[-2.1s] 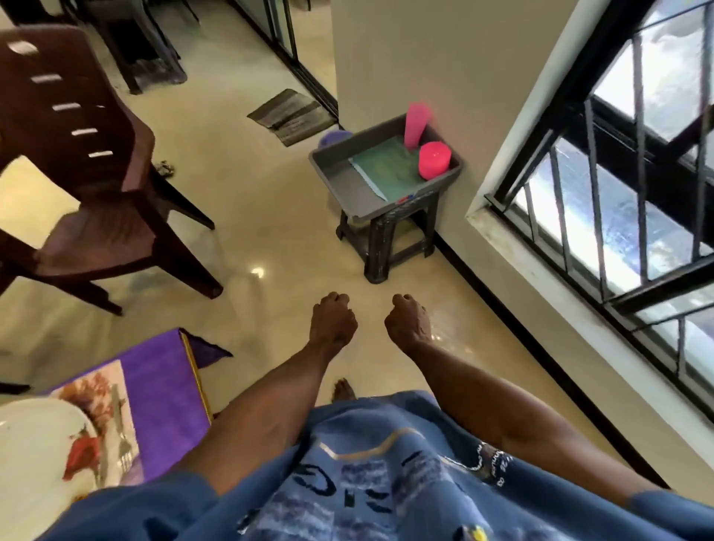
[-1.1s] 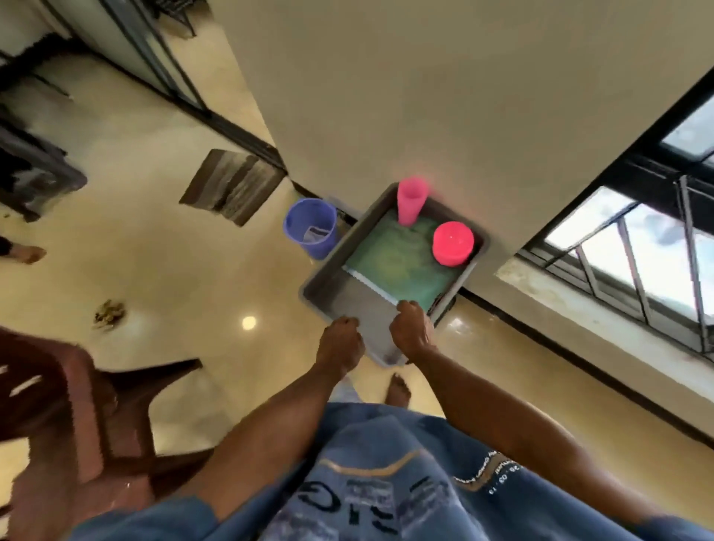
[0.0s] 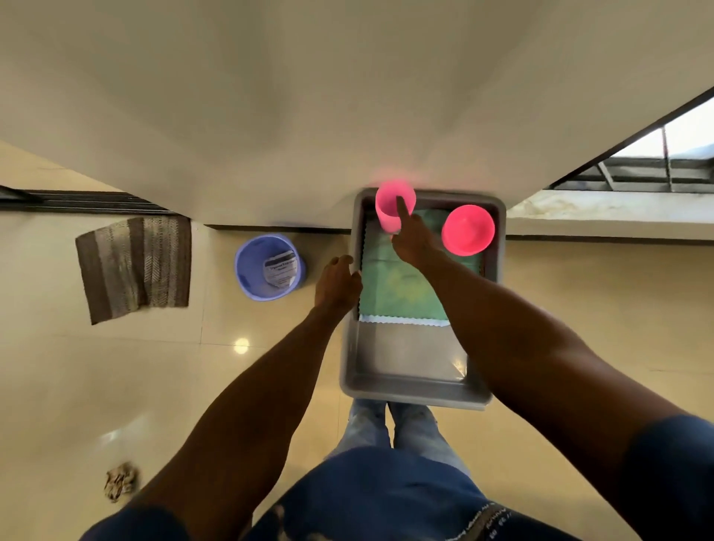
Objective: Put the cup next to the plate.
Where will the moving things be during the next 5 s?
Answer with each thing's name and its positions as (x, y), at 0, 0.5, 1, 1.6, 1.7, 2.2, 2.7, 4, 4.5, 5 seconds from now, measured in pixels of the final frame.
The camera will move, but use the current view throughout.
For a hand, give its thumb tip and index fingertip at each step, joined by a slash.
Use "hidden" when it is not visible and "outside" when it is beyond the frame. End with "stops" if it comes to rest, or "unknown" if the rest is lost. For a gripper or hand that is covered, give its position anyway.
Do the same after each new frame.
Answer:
translucent pink cup: (394, 206) (408, 224) (462, 304) (513, 533) outside outside outside outside outside outside
left hand: (355, 274)/(350, 260) (370, 274)/(364, 272) (457, 348)/(449, 296) outside/(569, 536) outside outside outside outside outside outside
right hand: (396, 238)/(402, 198) (411, 249)/(411, 250) (465, 332)/(476, 319) outside outside outside outside outside outside outside

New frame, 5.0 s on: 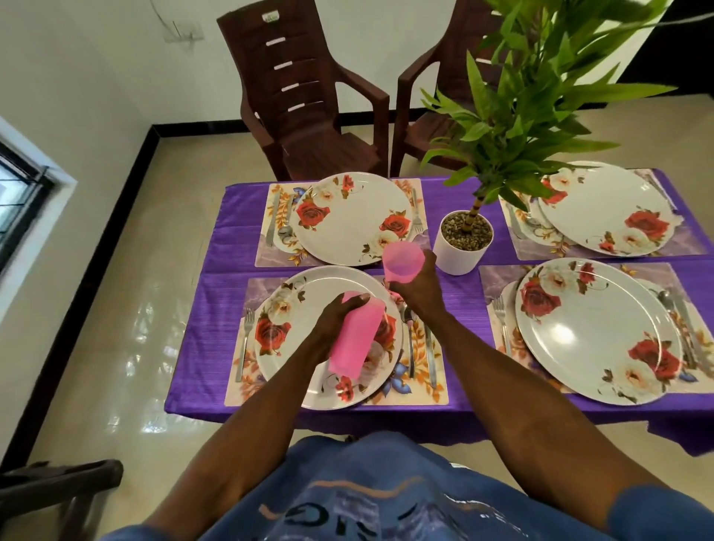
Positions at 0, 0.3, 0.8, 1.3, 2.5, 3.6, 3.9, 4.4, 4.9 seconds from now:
translucent pink cup: hidden hidden hidden hidden (693, 247) (669, 258) stops
translucent pink cup: (356, 336) (357, 337) (417, 353) (565, 385) (660, 306) (670, 314) outside outside outside
left hand: (368, 296)/(370, 302) (369, 296)/(374, 304) (425, 314)/(429, 323) (607, 364)/(586, 364) (684, 271)/(659, 274) (692, 278)/(667, 290) outside outside outside
right hand: (384, 283)/(421, 253) (385, 297)/(434, 262) (446, 314)/(443, 318) (601, 350)/(590, 345) (703, 256)/outside (682, 281)/outside outside outside outside

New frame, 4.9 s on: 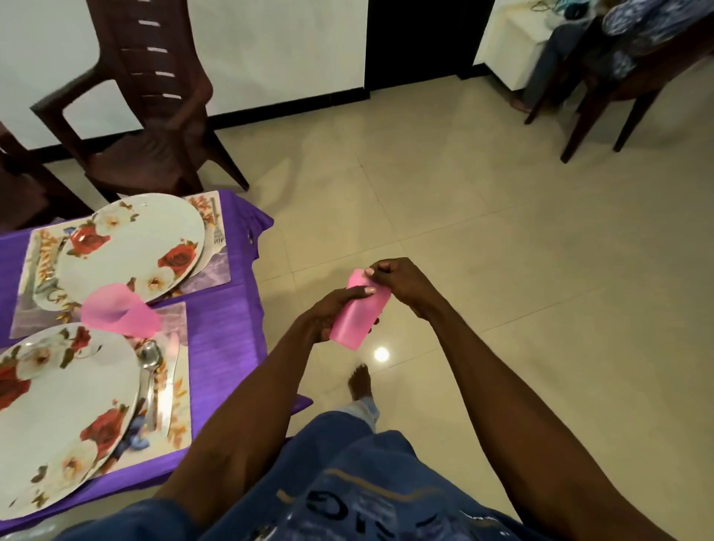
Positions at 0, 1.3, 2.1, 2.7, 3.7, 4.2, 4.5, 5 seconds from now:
translucent pink cup: hidden (210, 67) outside outside (19, 303) stops
translucent pink cup: (359, 309) (228, 93) (60, 171) (65, 237) (99, 249) (71, 239) (4, 233) outside
left hand: (376, 296)/(377, 305) (226, 64)/(218, 68) (45, 138)/(31, 167) (18, 219)/(43, 239) (52, 234)/(89, 252) (15, 214)/(58, 244) outside outside
right hand: (368, 271)/(366, 283) (205, 54)/(206, 61) outside outside (28, 266)/outside (21, 260)/outside outside outside

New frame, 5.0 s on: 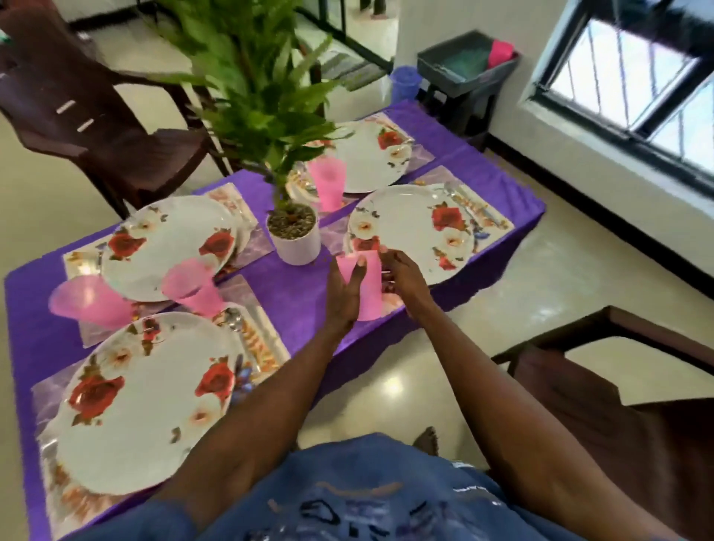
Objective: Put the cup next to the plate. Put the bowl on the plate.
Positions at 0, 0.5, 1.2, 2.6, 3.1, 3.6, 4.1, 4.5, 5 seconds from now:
translucent pink cup: (363, 284) (441, 244) (438, 153) (432, 162) stops
left hand: (365, 258)/(351, 257) (430, 207)/(430, 208) (410, 177)/(409, 182) (470, 149)/(466, 154) (555, 135)/(549, 139) (570, 140)/(561, 143) (514, 70)/(506, 71) (498, 62)/(493, 63) (498, 33)/(492, 36)
right hand: (381, 253)/(375, 259) (440, 228)/(450, 213) (436, 160)/(451, 135) (485, 151)/(480, 155) (579, 134)/(570, 139) (588, 139)/(585, 142) (536, 68)/(532, 71) (522, 57)/(518, 60) (515, 37)/(514, 42)

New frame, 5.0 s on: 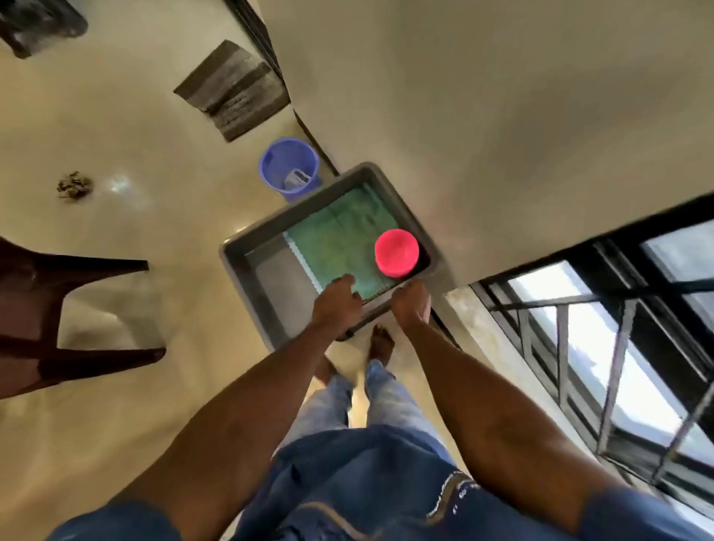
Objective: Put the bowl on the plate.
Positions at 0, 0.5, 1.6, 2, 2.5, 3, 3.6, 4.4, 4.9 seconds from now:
stack of bright pink bowls: (396, 253) (396, 251) (157, 337) outside outside outside outside outside outside
left hand: (354, 292)/(351, 279) (350, 274)/(350, 266) (101, 353)/(141, 336) outside outside outside outside outside outside
right hand: (401, 294)/(401, 294) (408, 262)/(421, 255) (156, 338)/(175, 335) outside outside outside outside outside outside

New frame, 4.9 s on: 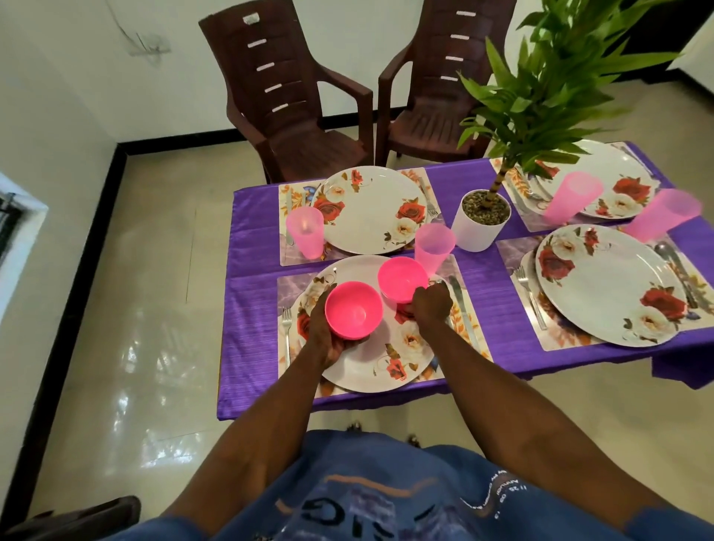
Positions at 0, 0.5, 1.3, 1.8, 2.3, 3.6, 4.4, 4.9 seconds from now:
stack of bright pink bowls: (354, 310) (353, 310) (435, 333) (613, 349) (671, 317) (620, 268) (696, 297) outside
left hand: (338, 289)/(342, 299) (336, 291)/(342, 299) (432, 306)/(452, 325) (593, 325)/(598, 334) (665, 292)/(664, 301) (603, 250)/(606, 260) (713, 267)/(694, 286) outside
right hand: (420, 294)/(423, 291) (428, 298)/(436, 292) (476, 305)/(477, 314) (640, 340)/(655, 354) (707, 320)/(692, 304) (673, 270)/(666, 268) outside outside

